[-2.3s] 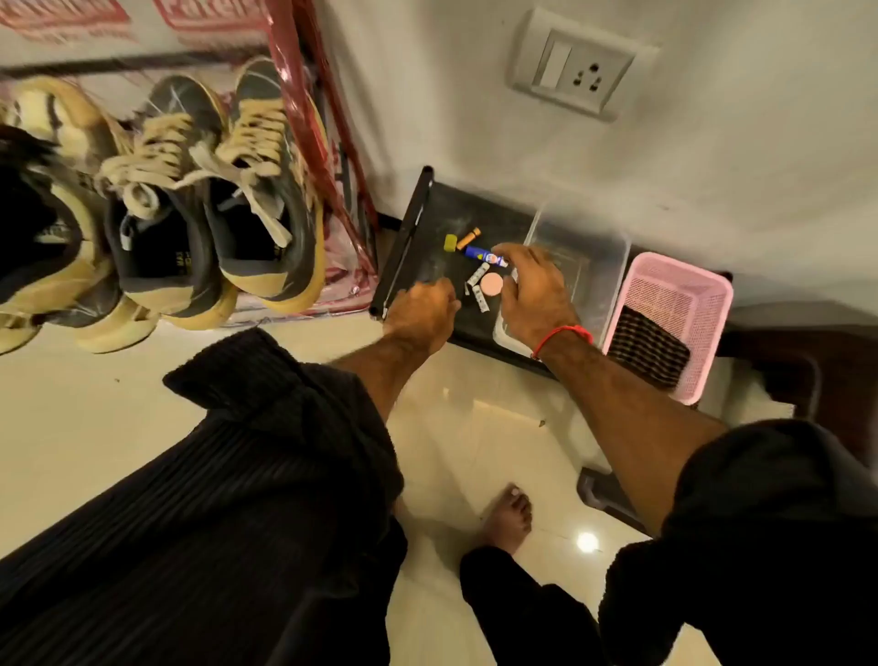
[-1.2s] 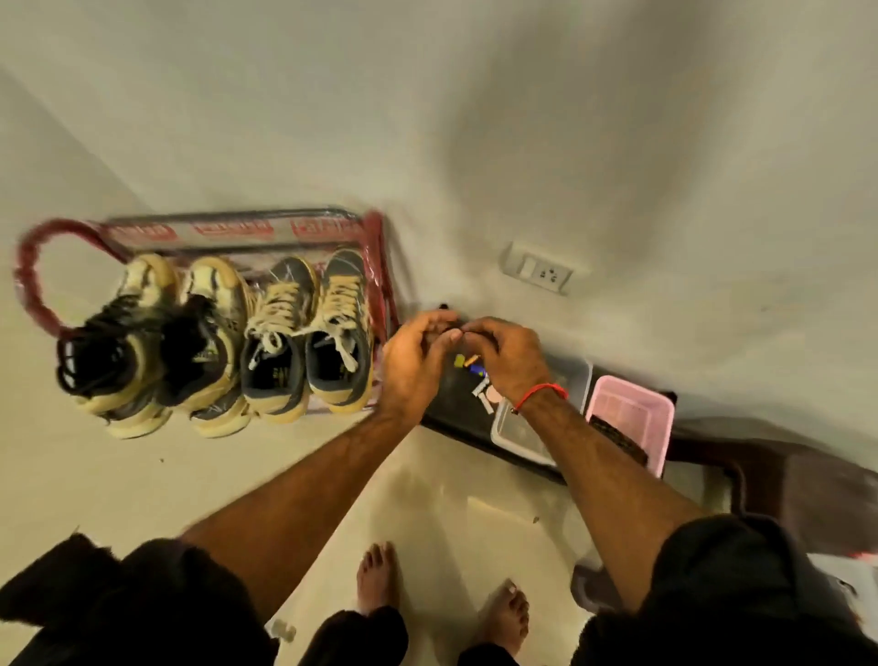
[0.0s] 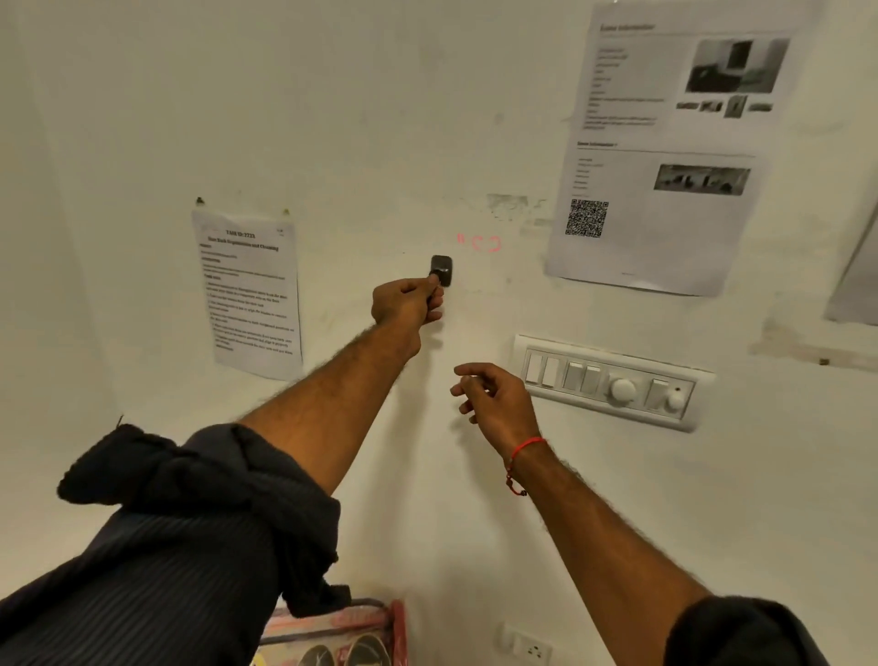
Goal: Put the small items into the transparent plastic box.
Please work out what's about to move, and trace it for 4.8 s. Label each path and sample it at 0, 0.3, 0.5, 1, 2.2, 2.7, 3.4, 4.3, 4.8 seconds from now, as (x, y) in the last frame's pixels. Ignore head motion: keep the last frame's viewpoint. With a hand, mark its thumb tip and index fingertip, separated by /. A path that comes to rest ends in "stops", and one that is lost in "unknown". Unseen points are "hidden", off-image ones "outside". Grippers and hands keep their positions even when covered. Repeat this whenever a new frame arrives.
left hand: (437, 283)/(435, 289) (437, 282)/(434, 290) (441, 285)/(436, 290) (435, 293)/(433, 298) outside/(516, 621) outside outside outside outside
right hand: (473, 382)/(456, 376) (474, 396)/(458, 390) (476, 395)/(459, 390) (480, 394)/(462, 389) (589, 651)/(571, 635) outside outside outside outside

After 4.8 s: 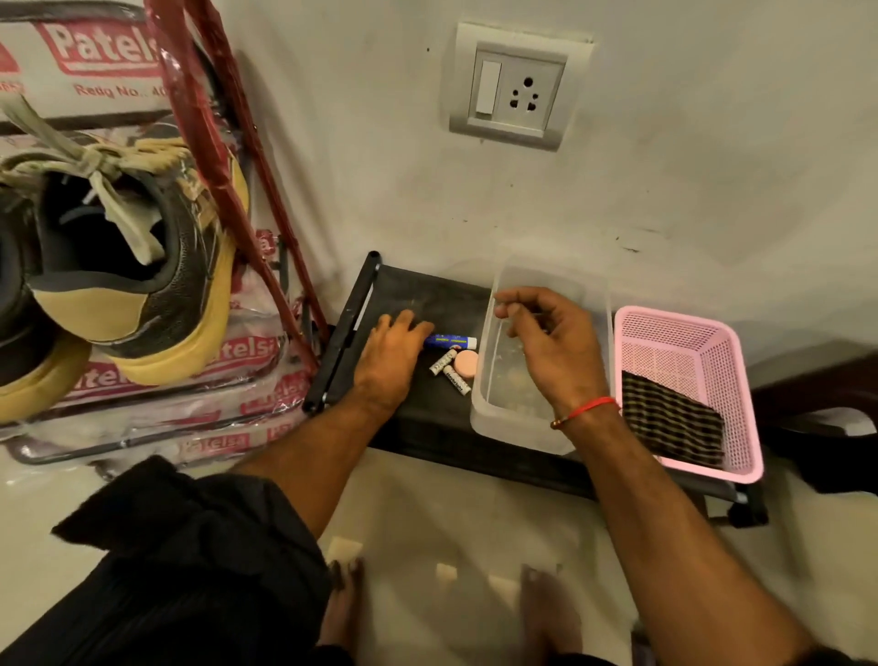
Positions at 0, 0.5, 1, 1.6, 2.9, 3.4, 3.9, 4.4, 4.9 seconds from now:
small orange stick: (475, 322) (545, 334) (517, 405) stops
blue glue stick: (451, 341) (451, 341) (451, 341) (449, 264) (546, 356) stops
white battery: (443, 361) (443, 361) (443, 361) (443, 361) (548, 342) (551, 377) (555, 418) stops
white battery: (457, 380) (457, 380) (457, 380) (457, 380) (457, 380) (463, 381) (594, 336) (534, 409) (534, 409)
small round pink container: (466, 364) (466, 364) (466, 364) (466, 364) (466, 364) (466, 364) (477, 365) (489, 367) (541, 303)
left hand: (409, 345)/(425, 326) (530, 340)/(553, 329) (448, 295)/(467, 290) (447, 300)/(447, 290) (457, 300)/(457, 289) (469, 389)/(456, 365) (554, 345)/(540, 281) (484, 385)/(471, 348) (507, 299)/(484, 264)
right hand: (516, 310)/(500, 299) (573, 340)/(561, 318) (585, 342)/(566, 321) (514, 311)/(524, 288) (544, 340)/(546, 338) (546, 341)/(545, 339) (541, 297)/(532, 294) (543, 351)/(540, 334) (546, 291)/(539, 291)

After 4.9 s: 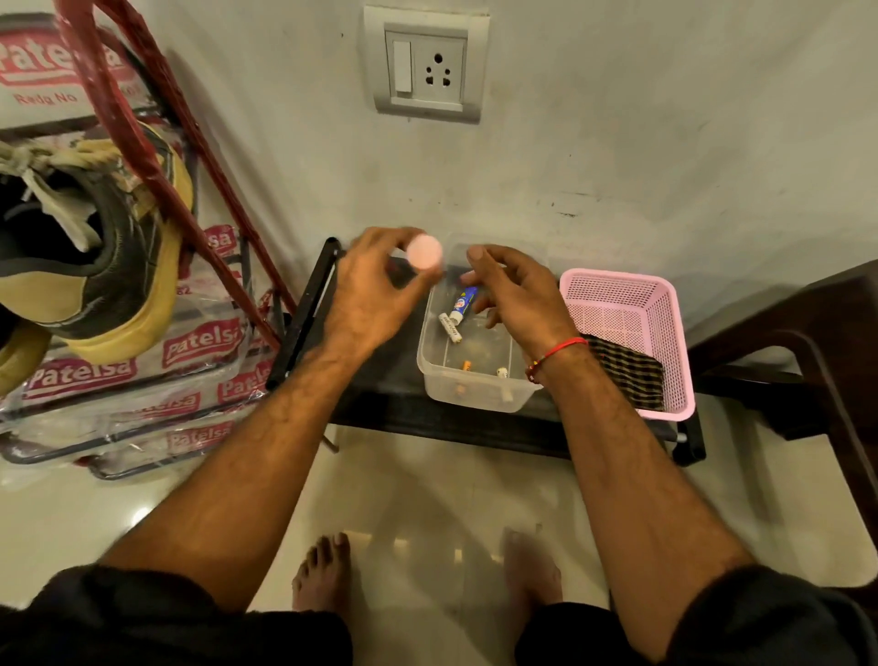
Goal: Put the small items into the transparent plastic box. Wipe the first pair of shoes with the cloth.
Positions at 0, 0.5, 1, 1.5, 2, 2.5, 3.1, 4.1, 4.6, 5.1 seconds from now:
small round pink container: (424, 253) (443, 352) stops
dark checked cloth: (627, 373) (627, 373) (627, 373) (627, 373) (627, 373) (627, 373) (627, 373) (597, 367) (593, 341) (359, 455)
left hand: (439, 266)/(418, 236) (425, 305)/(411, 290) (413, 353)/(428, 339) (329, 346)/(333, 324) (328, 338)/(331, 320) (341, 337)/(342, 306) (373, 339)/(376, 321) (545, 355)/(564, 328) (544, 329)/(532, 307) (302, 383)/(299, 380)
right hand: (471, 255)/(468, 257) (503, 303)/(508, 283) (519, 350)/(519, 324) (451, 338)/(447, 307) (486, 352)/(484, 327) (446, 307)/(450, 282) (474, 316)/(479, 293) (620, 367)/(609, 325) (613, 317)/(609, 311) (365, 393)/(365, 379)

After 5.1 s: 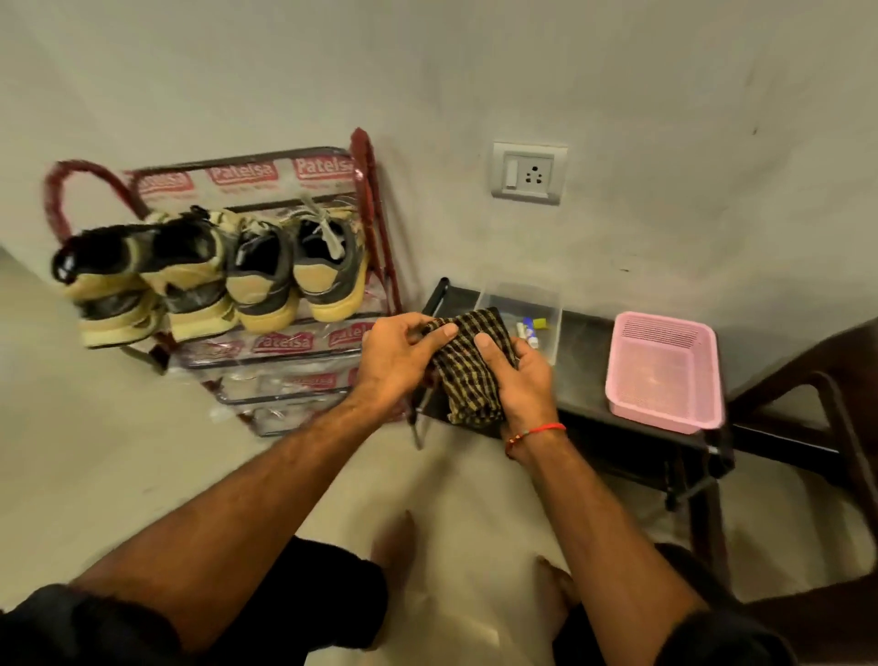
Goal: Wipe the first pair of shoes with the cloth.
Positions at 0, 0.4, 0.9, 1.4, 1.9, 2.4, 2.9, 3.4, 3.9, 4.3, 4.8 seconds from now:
dark checked cloth: (471, 365) (417, 349) (436, 348) (439, 348) (493, 343) (426, 393) (459, 372) (449, 372) (426, 399) (447, 368) (430, 410)
grey sneaker with yellow sole: (329, 264) (329, 264) (339, 264) (308, 239) (393, 375) (434, 426) (431, 403) (431, 396) (439, 390) (445, 400) (414, 413)
left hand: (447, 325)/(443, 327) (344, 315)/(351, 316) (355, 257)/(341, 274) (310, 178)/(304, 196) (371, 305)/(383, 335) (408, 378)/(432, 384) (434, 382)/(452, 375) (413, 370)/(434, 367) (390, 364)/(414, 361) (390, 368)/(413, 366) (385, 379)/(394, 389)
right hand: (477, 337)/(476, 334) (424, 327)/(431, 315) (443, 326)/(453, 315) (452, 326)/(458, 311) (498, 329)/(510, 310) (448, 426)/(427, 390) (481, 390)/(464, 356) (469, 393)/(449, 362) (456, 396)/(441, 370) (458, 387)/(443, 367) (449, 413)/(422, 397)

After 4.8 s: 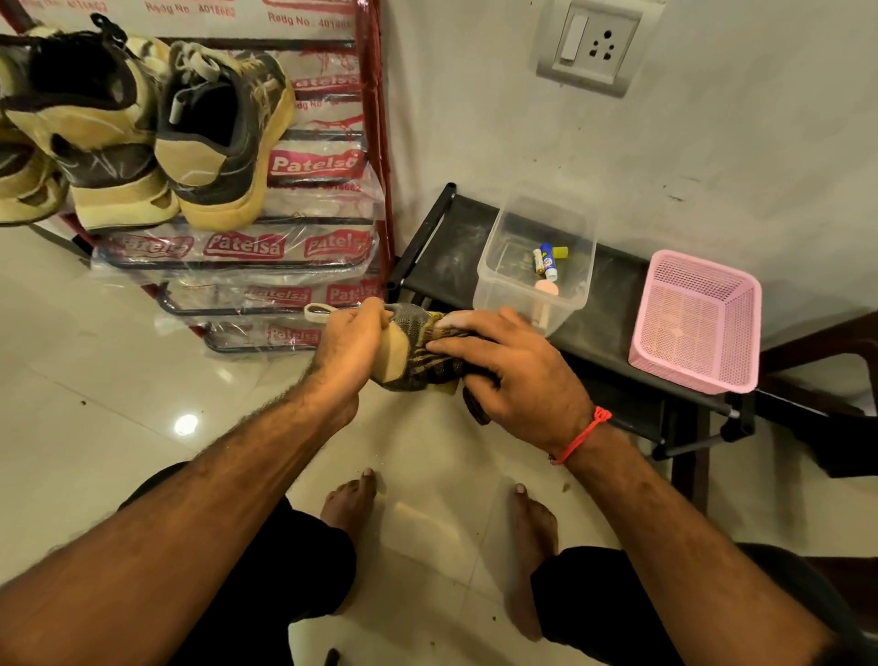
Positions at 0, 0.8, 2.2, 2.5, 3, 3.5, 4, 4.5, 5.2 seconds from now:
dark checked cloth: (446, 357) (416, 399) (512, 448) (480, 432) (495, 365) (477, 360) (475, 363) (536, 330) (514, 334)
grey sneaker with yellow sole: (412, 350) (385, 378) (404, 428) (404, 409) (431, 365) (440, 343) (442, 332) (450, 328) (441, 324)
left hand: (384, 310)/(396, 323) (387, 326)/(358, 360) (433, 415)/(407, 414) (419, 381)/(383, 379) (421, 352)/(385, 354) (406, 323)/(380, 340) (403, 320)/(374, 340) (407, 323)/(374, 340) (398, 317)/(366, 336)
right hand: (472, 363)/(435, 339) (432, 400)/(401, 369) (459, 432)/(422, 384) (441, 403)/(427, 383) (496, 332)/(481, 299) (475, 348)/(461, 319) (506, 338)/(488, 306) (546, 334)/(533, 296) (540, 329)/(523, 300)

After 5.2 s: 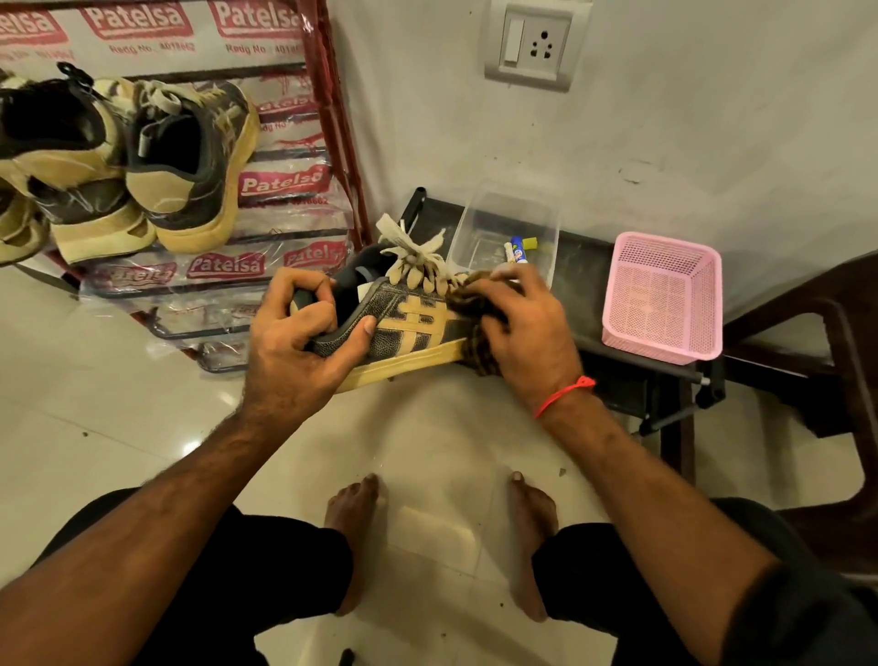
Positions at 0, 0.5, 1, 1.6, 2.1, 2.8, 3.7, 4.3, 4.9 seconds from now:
dark checked cloth: (479, 323) (482, 327) (435, 353) (474, 386) (443, 341) (457, 356) (369, 419) (375, 437) (391, 447)
grey sneaker with yellow sole: (405, 319) (405, 324) (395, 319) (376, 465) (430, 414) (405, 371) (351, 364) (357, 403) (360, 414)
left hand: (364, 315)/(336, 336) (372, 320)/(344, 339) (366, 310)/(332, 333) (392, 398)/(387, 429) (380, 339)/(399, 351) (422, 338)/(397, 317) (311, 274)/(320, 301) (333, 289)/(334, 321) (339, 294)/(338, 334)
right hand: (502, 315)/(485, 289) (495, 326)/(480, 295) (444, 346)/(428, 311) (469, 346)/(442, 320) (449, 360)/(431, 327) (458, 344)/(450, 304) (362, 448)/(337, 411) (365, 431)/(347, 407) (380, 440)/(359, 418)

